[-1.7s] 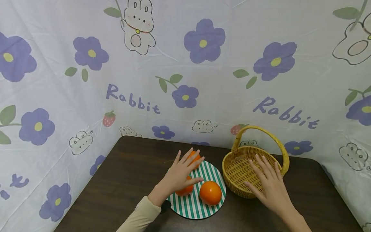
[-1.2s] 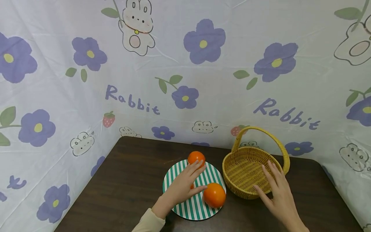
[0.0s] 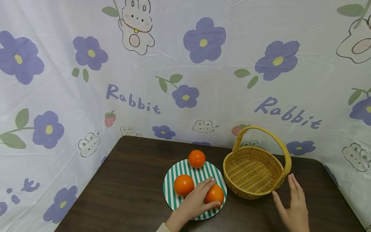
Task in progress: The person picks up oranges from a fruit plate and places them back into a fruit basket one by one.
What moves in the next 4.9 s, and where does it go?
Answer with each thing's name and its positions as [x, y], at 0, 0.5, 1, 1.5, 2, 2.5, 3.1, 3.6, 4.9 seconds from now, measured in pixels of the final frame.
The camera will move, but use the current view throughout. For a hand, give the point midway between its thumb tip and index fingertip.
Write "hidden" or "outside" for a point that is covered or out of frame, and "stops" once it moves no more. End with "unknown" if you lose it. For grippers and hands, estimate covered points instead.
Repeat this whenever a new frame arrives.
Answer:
orange: [214, 196] [214, 196] [213, 194] [216, 192] [220, 185] [223, 181] [228, 176] [233, 173] [236, 169]
left hand: [218, 184] [217, 184] [217, 184] [221, 182] [224, 176] [226, 171] [232, 167] [235, 164] [238, 160]

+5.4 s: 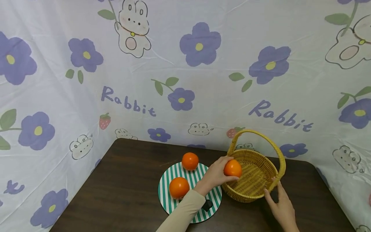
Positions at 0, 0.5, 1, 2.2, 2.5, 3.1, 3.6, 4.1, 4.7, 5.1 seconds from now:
left hand: [234, 163] [236, 162] [236, 162] [236, 161] [234, 161] [230, 163] [230, 166] [228, 169] [226, 176] [222, 178]

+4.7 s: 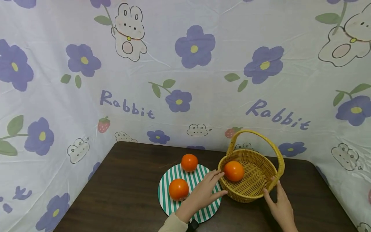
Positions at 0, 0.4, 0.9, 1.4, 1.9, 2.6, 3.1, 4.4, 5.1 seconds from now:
orange: [179, 189] [179, 189] [179, 189] [179, 189] [179, 189] [179, 189] [180, 189] [189, 188] [198, 183]
left hand: [225, 176] [221, 178] [215, 180] [209, 181] [201, 181] [191, 179] [188, 180] [195, 180] [203, 175]

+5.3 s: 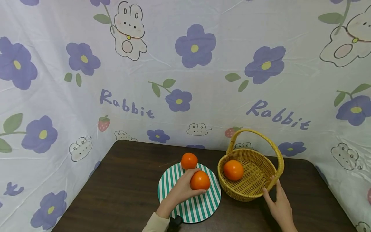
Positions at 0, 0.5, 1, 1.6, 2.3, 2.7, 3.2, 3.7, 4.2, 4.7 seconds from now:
orange: [200, 182] [208, 177] [216, 175] [225, 175] [234, 177] [236, 177] [239, 180] [244, 180] [247, 182] [250, 183]
left hand: [205, 173] [213, 169] [220, 168] [227, 167] [236, 170] [239, 170] [241, 172] [245, 173] [249, 172] [251, 172]

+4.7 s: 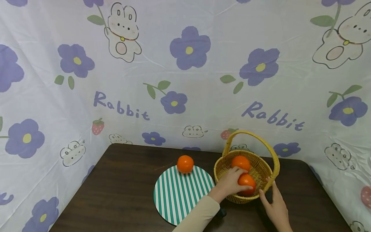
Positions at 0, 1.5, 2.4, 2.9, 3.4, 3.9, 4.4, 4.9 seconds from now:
left hand: [247, 174] [237, 176] [230, 175] [223, 175] [214, 174] [205, 173] [195, 167] [189, 165]

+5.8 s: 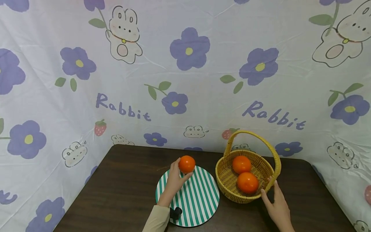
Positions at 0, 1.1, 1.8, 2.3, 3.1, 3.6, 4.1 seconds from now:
orange: [187, 164] [187, 164] [188, 167] [191, 169] [198, 171] [206, 172] [212, 171]
left hand: [189, 161] [190, 158] [191, 160] [194, 162] [201, 164] [208, 165] [214, 164]

